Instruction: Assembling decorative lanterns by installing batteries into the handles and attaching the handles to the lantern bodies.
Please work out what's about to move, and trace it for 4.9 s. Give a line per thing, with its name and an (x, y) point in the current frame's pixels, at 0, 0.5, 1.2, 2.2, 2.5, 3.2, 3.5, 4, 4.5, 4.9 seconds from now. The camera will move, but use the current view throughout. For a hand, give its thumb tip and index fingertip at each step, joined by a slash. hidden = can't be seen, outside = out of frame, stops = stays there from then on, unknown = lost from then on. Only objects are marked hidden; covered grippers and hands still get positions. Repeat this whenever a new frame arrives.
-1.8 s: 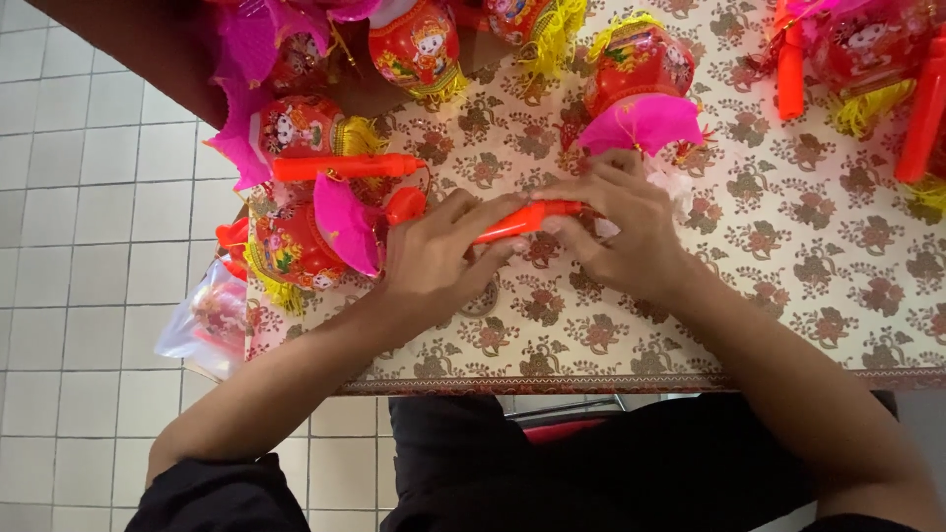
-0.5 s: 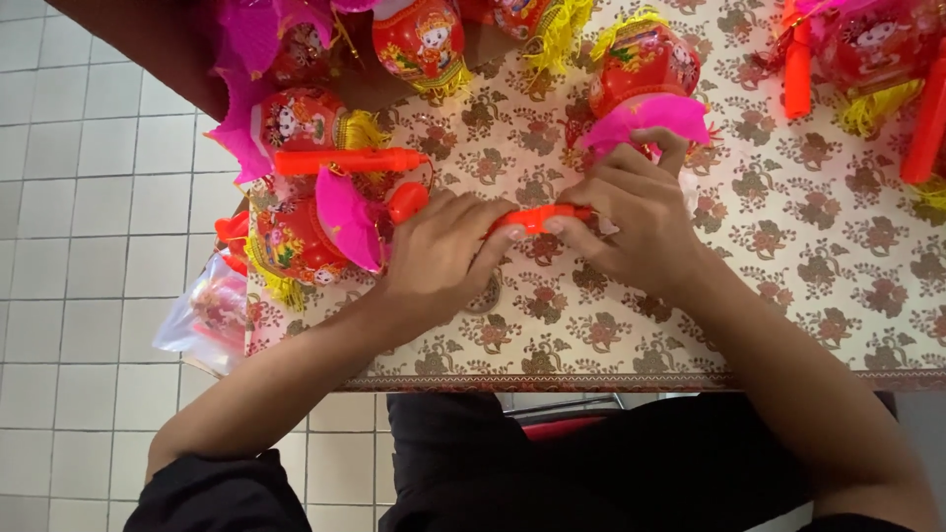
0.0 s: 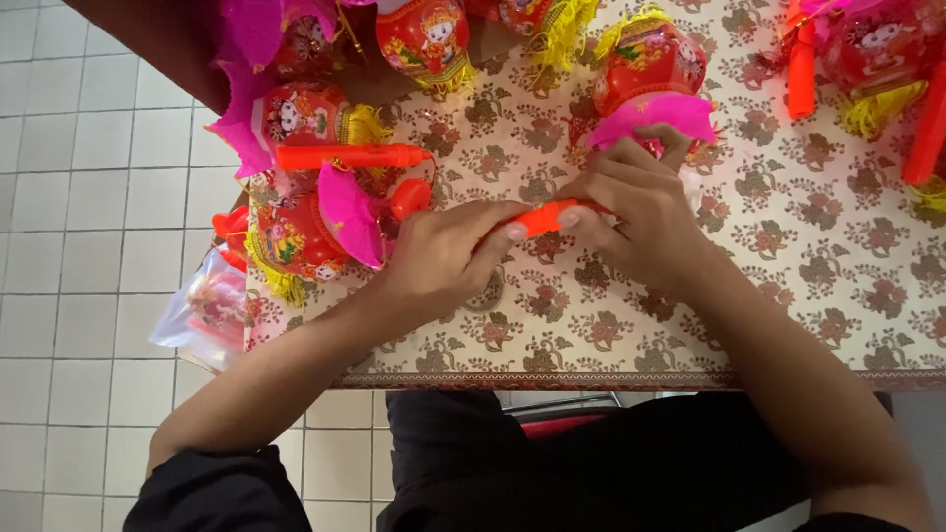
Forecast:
orange tube handle: (520, 226) (508, 230) (502, 224) (507, 212) (508, 213) (512, 221) (516, 219) (512, 223) (491, 166) (467, 159)
red lantern with pink top: (650, 86) (650, 86) (650, 86) (650, 86) (650, 86) (650, 86) (650, 86) (650, 86) (639, 102) (622, 117)
orange handle cap: (571, 210) (562, 213) (562, 207) (569, 196) (567, 199) (571, 205) (569, 207) (557, 216) (514, 137) (491, 106)
left hand: (522, 228)/(527, 212) (523, 244)/(514, 219) (528, 242)/(515, 203) (523, 223)/(501, 199) (515, 225)/(511, 213) (522, 228)/(517, 213) (517, 220)/(503, 209) (487, 214)/(503, 201) (487, 177)/(495, 155) (477, 177)/(472, 135)
right hand: (556, 211)/(565, 203) (552, 228)/(548, 203) (551, 219)/(556, 202) (565, 200)/(567, 185) (558, 202)/(562, 188) (557, 201)/(564, 198) (561, 196)/(565, 197) (546, 222)/(555, 207) (704, 85)/(683, 52) (634, 164)/(641, 61)

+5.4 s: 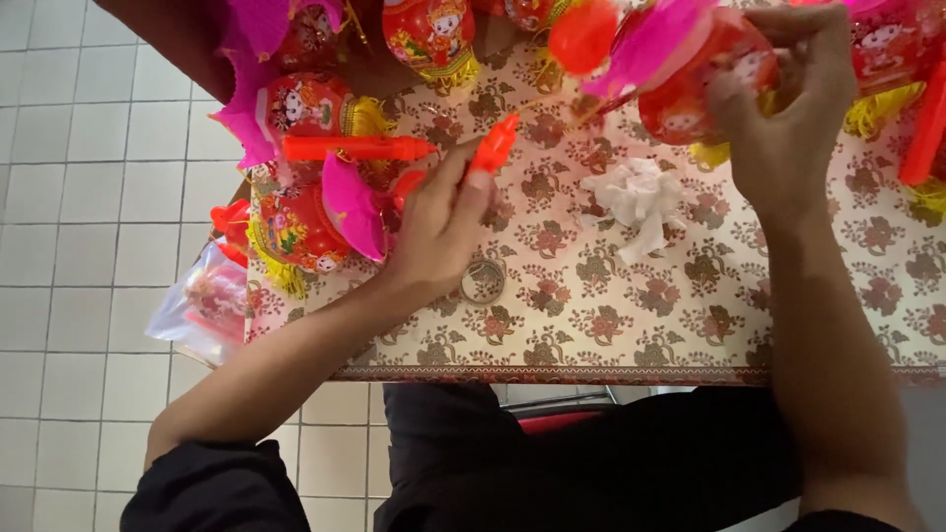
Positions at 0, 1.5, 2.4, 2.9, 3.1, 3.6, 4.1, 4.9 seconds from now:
orange tube handle: (486, 158) (473, 160) (495, 177) (521, 234) (532, 249) (546, 257) (546, 251) (550, 246)
red lantern with pink top: (692, 68) (610, 132) (663, 77) (652, 96) stops
orange handle cap: (506, 129) (484, 112) (517, 139) (556, 179) (565, 197) (568, 193) (569, 187) (574, 181)
left hand: (488, 175)/(496, 141) (466, 165)/(497, 157) (491, 178)/(511, 173) (541, 240)/(536, 216) (558, 267)/(545, 232) (554, 253)/(578, 237) (555, 250)/(563, 227) (548, 253)/(564, 214)
right hand: (718, 72)/(755, 32) (649, 129)/(623, 78) (642, 98)/(698, 25) (547, 195)/(555, 204) (541, 224)/(567, 214) (551, 212)/(562, 224) (560, 196)/(577, 217) (566, 185)/(566, 206)

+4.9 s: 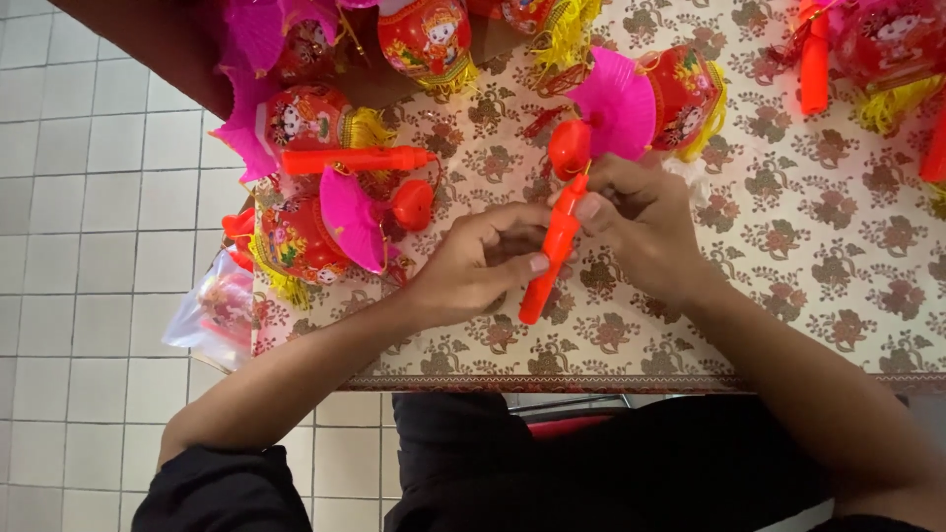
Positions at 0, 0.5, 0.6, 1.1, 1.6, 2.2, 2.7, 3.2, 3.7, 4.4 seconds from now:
orange tube handle: (551, 257) (542, 261) (546, 261) (536, 249) (544, 260) (543, 257) (549, 245) (547, 246) (530, 250) (542, 234)
left hand: (549, 263)/(565, 223) (561, 274)/(553, 228) (555, 267)/(560, 222) (553, 260)/(546, 219) (553, 264)/(557, 228) (552, 254)/(562, 238) (551, 270)/(572, 225) (565, 294)/(551, 257) (565, 290)/(514, 263) (552, 259)/(548, 236)
right hand: (566, 195)/(567, 216) (551, 220)/(570, 230) (559, 209)/(569, 224) (558, 208)/(563, 222) (561, 194)/(550, 212) (561, 192)/(542, 207) (575, 191)/(559, 207) (563, 193)/(570, 216) (564, 212)/(575, 235) (583, 186)/(585, 220)

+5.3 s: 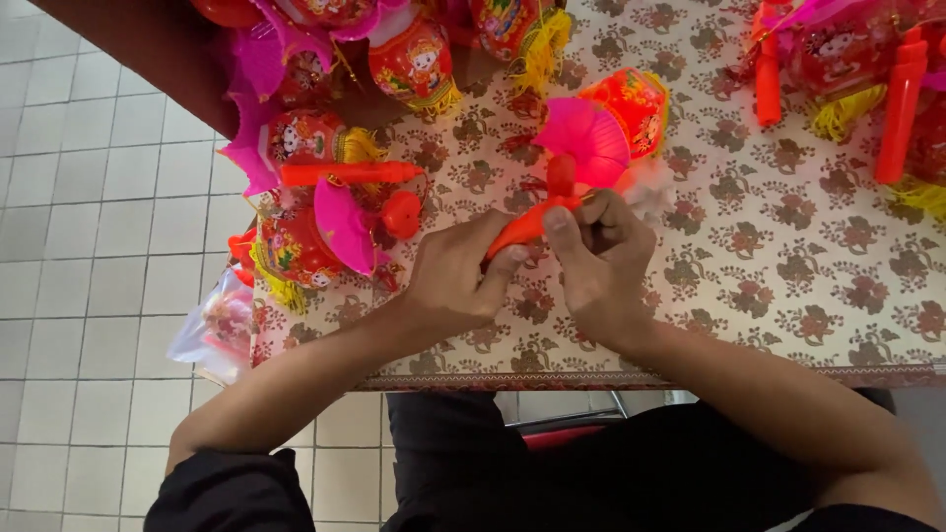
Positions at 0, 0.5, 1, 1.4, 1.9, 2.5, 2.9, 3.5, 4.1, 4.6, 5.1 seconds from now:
orange tube handle: (513, 235) (501, 231) (494, 230) (504, 234) (503, 237) (507, 233) (505, 237) (517, 224) (510, 224) stops
orange handle cap: (566, 204) (557, 198) (544, 197) (535, 198) (534, 203) (534, 201) (534, 203) (534, 204) (543, 195) stops
left hand: (526, 248)/(518, 243) (516, 237)/(509, 241) (509, 231)/(503, 243) (520, 243)/(505, 250) (524, 244)/(508, 250) (526, 241)/(512, 249) (526, 243)/(511, 250) (520, 242)/(526, 255) (516, 241)/(528, 240) stops
right hand: (556, 207)/(573, 243) (539, 202)/(548, 237) (534, 207)/(533, 223) (525, 210)/(525, 215) (510, 216)/(522, 236) (515, 213)/(520, 237) (508, 215)/(520, 237) (517, 210)/(514, 226) (519, 207)/(527, 228) (520, 204)/(535, 239) (516, 207)/(529, 234)

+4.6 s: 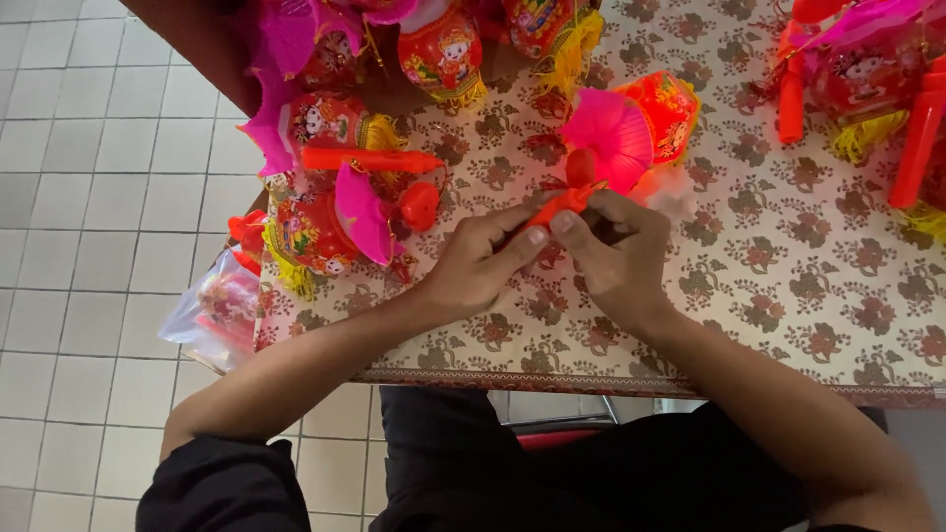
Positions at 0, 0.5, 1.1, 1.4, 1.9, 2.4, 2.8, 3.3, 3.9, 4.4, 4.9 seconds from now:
orange tube handle: (542, 217) (540, 223) (535, 227) (538, 226) (540, 224) (532, 230) (537, 234) (527, 235) (515, 228) (524, 236) (530, 229)
orange handle cap: (579, 195) (579, 197) (579, 202) (580, 200) (580, 197) (584, 196) (593, 195) (580, 204) (569, 206) (564, 217) (570, 210)
left hand: (540, 234)/(556, 243) (539, 238)/(555, 243) (540, 243)/(547, 252) (541, 240)/(551, 248) (538, 240)/(559, 233) (517, 208)/(536, 232) (552, 267)/(536, 210) (521, 226)/(537, 213) (534, 246)/(531, 206) (510, 224)/(527, 232) (523, 231)/(534, 226)
right hand: (554, 202)/(565, 238) (550, 204)/(559, 232) (552, 213)/(558, 229) (542, 214)/(549, 229) (555, 211)/(555, 224) (547, 212)/(557, 218) (557, 209)/(568, 224) (546, 210)/(557, 235) (550, 215)/(545, 229) (548, 220)/(530, 217) (537, 217)/(528, 205)

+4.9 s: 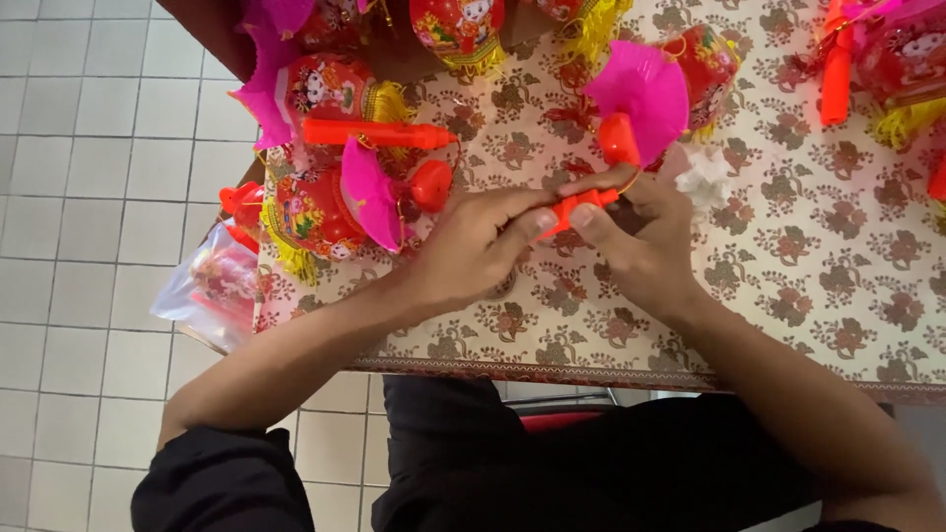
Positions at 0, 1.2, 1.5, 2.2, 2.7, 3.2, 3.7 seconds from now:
orange tube handle: (557, 217) (531, 188) (522, 184) (496, 202) (483, 167) (496, 194) (515, 203)
orange handle cap: (602, 197) (550, 214) (538, 218) (538, 218) (538, 218) (538, 218) (548, 222)
blue and white battery: hidden (558, 204) (617, 172) (494, 275) stops
blue and white battery: hidden hidden hidden hidden (551, 188) (495, 264) (501, 266)
left hand: (551, 219)/(561, 213) (539, 209)/(543, 221) (520, 187)/(535, 196) (529, 192)/(528, 193) (502, 166)/(503, 150) (486, 213)/(504, 187) (532, 216)/(515, 195)
right hand: (568, 205)/(556, 190) (556, 213)/(567, 174) (628, 168)/(621, 177) (559, 222)/(520, 220) (565, 203)/(546, 187) (518, 275)/(500, 259) (546, 221)/(554, 214)

